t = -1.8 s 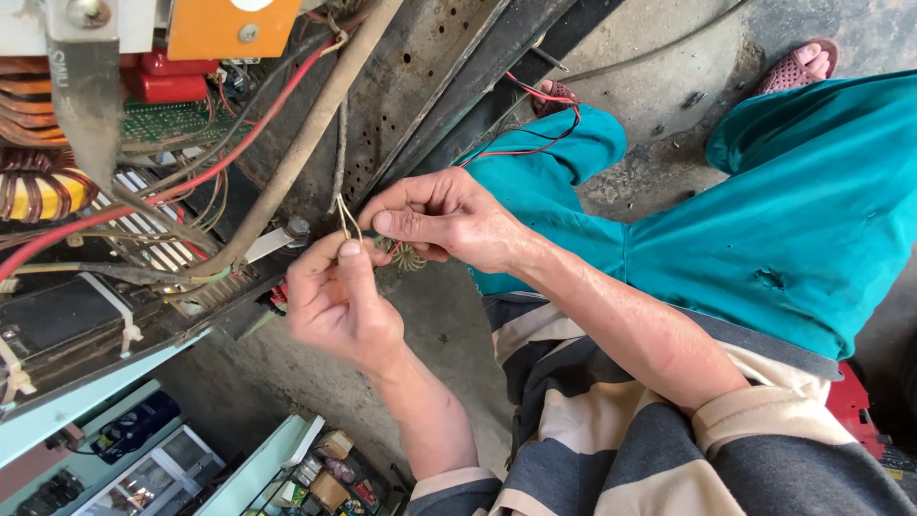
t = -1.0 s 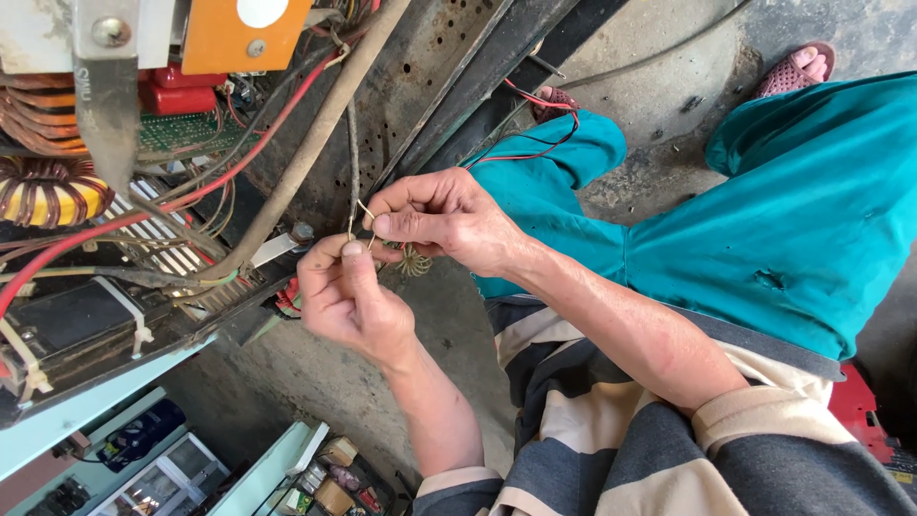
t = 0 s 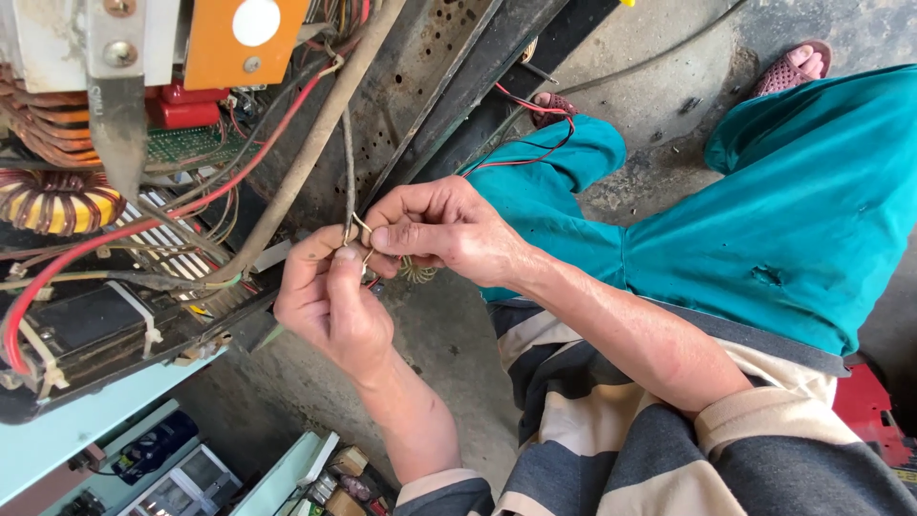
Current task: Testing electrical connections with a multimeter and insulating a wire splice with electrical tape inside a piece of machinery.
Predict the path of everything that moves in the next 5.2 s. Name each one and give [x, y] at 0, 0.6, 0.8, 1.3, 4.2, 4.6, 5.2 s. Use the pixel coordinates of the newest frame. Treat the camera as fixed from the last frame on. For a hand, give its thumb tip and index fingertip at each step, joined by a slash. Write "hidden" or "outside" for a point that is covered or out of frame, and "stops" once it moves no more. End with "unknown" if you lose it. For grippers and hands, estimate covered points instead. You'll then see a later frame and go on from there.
roll of black electrical tape: hidden hidden hidden hidden hidden [841, 258] [574, 397]
thin grey cable with spliced wire ends: [351, 218] [328, 230] [316, 233] [310, 238] hidden hidden [256, 227]
left hand: [344, 251]/[344, 233] [331, 241]/[336, 234] [322, 252]/[331, 243] [331, 263]/[336, 252] unknown
right hand: [373, 243]/[371, 244] [356, 243]/[354, 243] [341, 231]/[331, 230] [324, 215]/[317, 217] unknown

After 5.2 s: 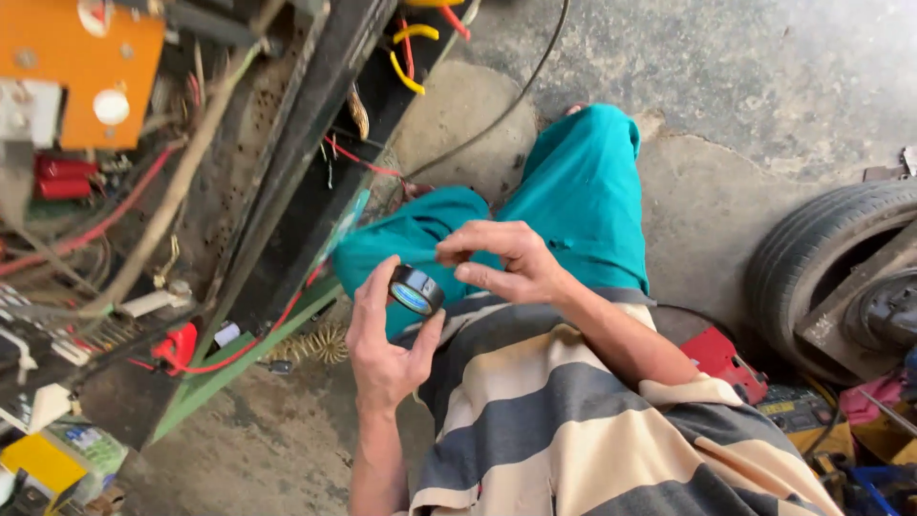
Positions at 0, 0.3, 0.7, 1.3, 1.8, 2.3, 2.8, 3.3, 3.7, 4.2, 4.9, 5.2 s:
roll of black electrical tape: [415, 291] [388, 330] [389, 348] [359, 345] [396, 341] [387, 324] [402, 321] [393, 308] [394, 315] [400, 314] [412, 314] [424, 349]
left hand: [445, 309]/[394, 261] [417, 346]/[373, 298] [415, 360]/[385, 316] [383, 342]/[358, 327] [424, 349]/[393, 311] [412, 323]/[388, 297] [418, 313]/[403, 293] [412, 296]/[404, 281] [417, 310]/[392, 280] [430, 314]/[392, 287] [435, 301]/[417, 291] [451, 344]/[433, 326]
right hand: [457, 269]/[438, 251] [407, 318]/[403, 314] [404, 328]/[408, 328] [408, 326]/[411, 333] [409, 312]/[405, 296] [417, 316]/[428, 300] [414, 301]/[418, 236] [421, 282]/[410, 255] [410, 307]/[396, 283] [416, 296]/[408, 289] [412, 279]/[421, 279] [430, 266]/[441, 265]

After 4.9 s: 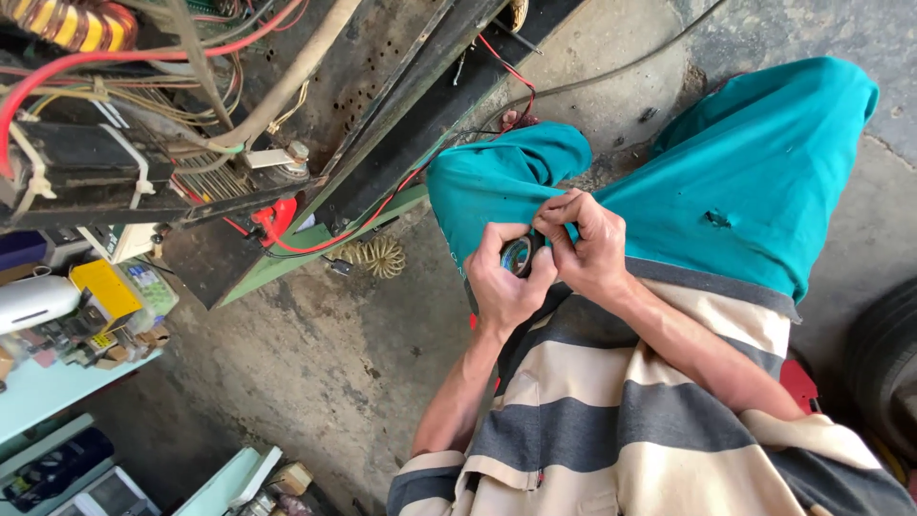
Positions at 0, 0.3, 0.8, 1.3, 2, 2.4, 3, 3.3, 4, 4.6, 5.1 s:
roll of black electrical tape: [519, 257] [530, 299] [489, 268] [506, 262] [437, 291] [208, 252] stops
thin grey cable with spliced wire ends: [304, 87] [304, 87] [304, 87] [304, 87] [304, 87] [304, 87] [299, 118] [321, 109] [357, 43] [341, 179] [330, 181]
strip of black electrical tape: hidden hidden [503, 221] [533, 215] [634, 113] [527, 190] [498, 199] [432, 174] [324, 162] [321, 165] [307, 163]
left hand: [551, 250]/[534, 233] [565, 303]/[551, 277] [508, 261]/[505, 242] [532, 258]/[516, 231] [486, 285]/[450, 261] [221, 234]/[178, 222] [318, 139]/[276, 117] [325, 148]/[321, 140] [356, 190]/[359, 178] [350, 193]/[346, 180] [340, 182]/[347, 190]
right hand: [533, 218]/[544, 221] [549, 210]/[563, 213] [521, 269]/[496, 226] [521, 244]/[533, 252] [615, 149]/[609, 165] [528, 202]/[529, 215] [501, 218]/[492, 226] [437, 203]/[447, 210] [355, 177]/[357, 167] [348, 171]/[338, 158] [344, 169]/[321, 137]

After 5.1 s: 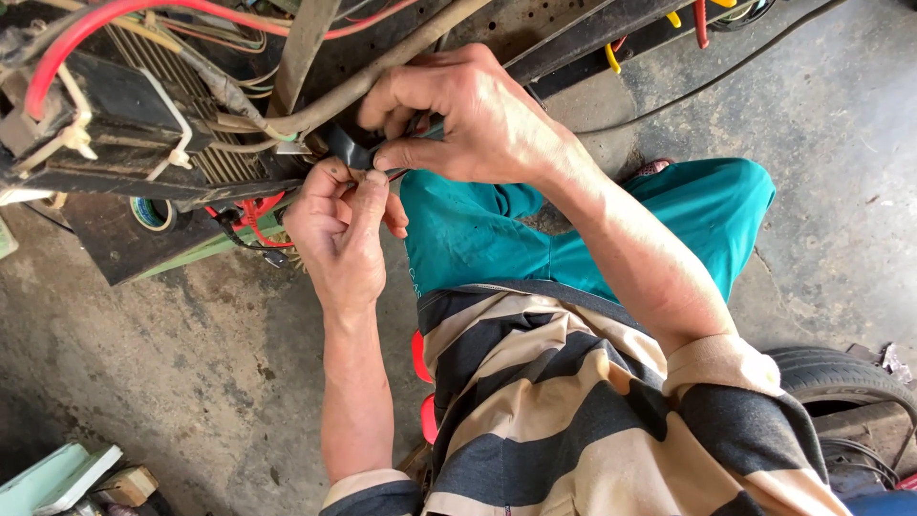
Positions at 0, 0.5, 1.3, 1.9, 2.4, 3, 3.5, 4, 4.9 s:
thin grey cable with spliced wire ends: [361, 172] [435, 51] [387, 127] [383, 126] [388, 123] [384, 120] [390, 123] [410, 87] [384, 119]
strip of black electrical tape: [348, 148] [358, 146] [404, 161] [423, 159] [416, 164] [412, 163] [430, 182] [407, 158] [395, 110]
left hand: [378, 177]/[378, 186] [367, 170]/[315, 151] [405, 175]/[403, 174] [412, 180]/[414, 171] [391, 177]/[403, 171] [383, 175]/[396, 169] [392, 172]/[408, 161] [388, 170]/[391, 182] [377, 139]/[394, 163]
right hand: [386, 165]/[378, 128] [406, 157]/[409, 136] [416, 145]/[453, 120] [444, 141]/[421, 132] [442, 184]/[447, 135] [450, 185]/[458, 142] [445, 186]/[453, 195] [431, 101]/[417, 158] [409, 140]/[406, 156]

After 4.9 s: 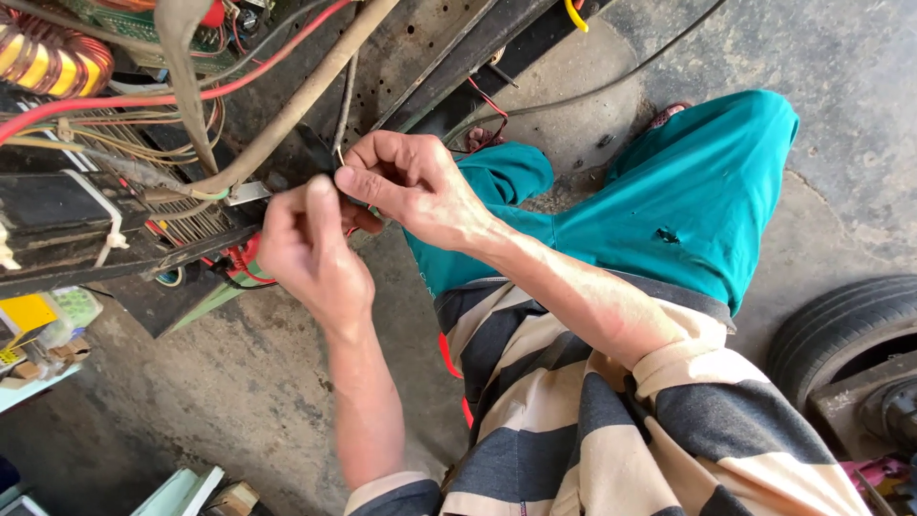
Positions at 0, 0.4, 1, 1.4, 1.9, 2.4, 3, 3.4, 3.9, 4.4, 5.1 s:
thin grey cable with spliced wire ends: [338, 149] [332, 147] [321, 151] [321, 152] [342, 154] [336, 160] [343, 163] [342, 164] [328, 188] [330, 170] [337, 173]
strip of black electrical tape: [318, 152] [314, 147] [330, 182] [338, 184] [366, 197] [333, 197] [332, 208] [358, 200] [309, 177] [306, 162] [315, 149]
left hand: [312, 182]/[337, 198] [338, 192]/[328, 183] [327, 194]/[338, 187] [331, 192]/[333, 180] [348, 201]/[355, 193] [322, 218]/[337, 199] [321, 215]/[335, 199] [330, 220]/[339, 209] [328, 209]/[324, 204] [327, 195]/[318, 192] [320, 185]/[317, 180]
right hand: [331, 181]/[339, 194] [334, 167]/[347, 183] [346, 191]/[332, 164] [358, 183]/[327, 161] [386, 221]/[380, 187] [373, 173]/[340, 172] [352, 163]/[307, 176] [367, 183]/[339, 172] [340, 166]/[334, 153] [342, 153]/[314, 134] [344, 162]/[350, 154]

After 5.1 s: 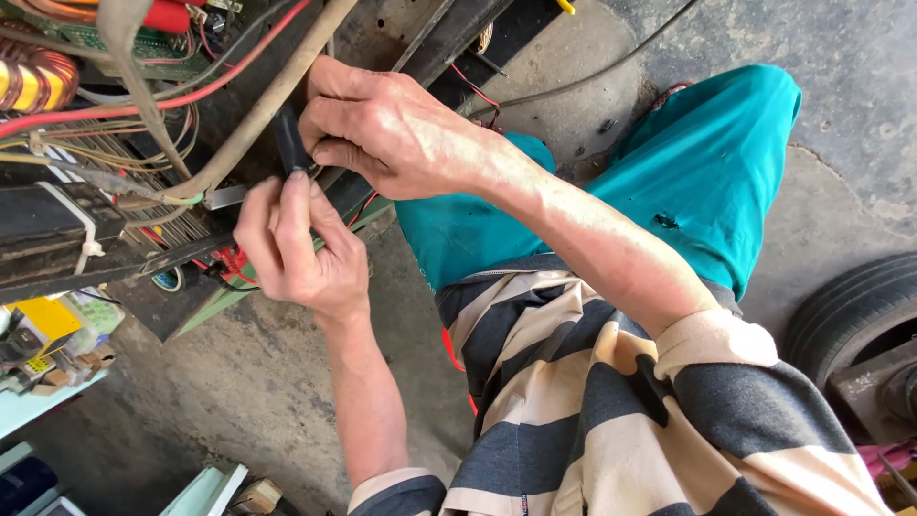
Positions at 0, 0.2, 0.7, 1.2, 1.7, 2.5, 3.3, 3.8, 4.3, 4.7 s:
thin grey cable with spliced wire ends: [315, 166] [317, 165] [319, 159] [317, 157] [313, 149] [320, 153] [322, 161] [326, 164] [336, 87] [332, 168]
strip of black electrical tape: [291, 143] [308, 165] [321, 173] [319, 182] [319, 181] [328, 185] [325, 191] [326, 182] [339, 168] [312, 165]
left hand: [300, 179]/[295, 174] [300, 172]/[294, 165] [315, 188]/[318, 184] [307, 193]/[325, 177] [323, 204]/[326, 185] [341, 199]/[340, 191] [329, 206]/[324, 193] [330, 195]/[311, 181] [337, 191]/[329, 184] [332, 184]/[321, 189]
right hand: [321, 154]/[325, 146] [319, 154]/[324, 149] [317, 148]/[311, 139] [349, 173]/[315, 143] [338, 186]/[317, 166] [354, 185]/[336, 170] [317, 154]/[326, 147] [345, 162]/[318, 154] [372, 171]/[322, 159] [322, 159]/[317, 145]

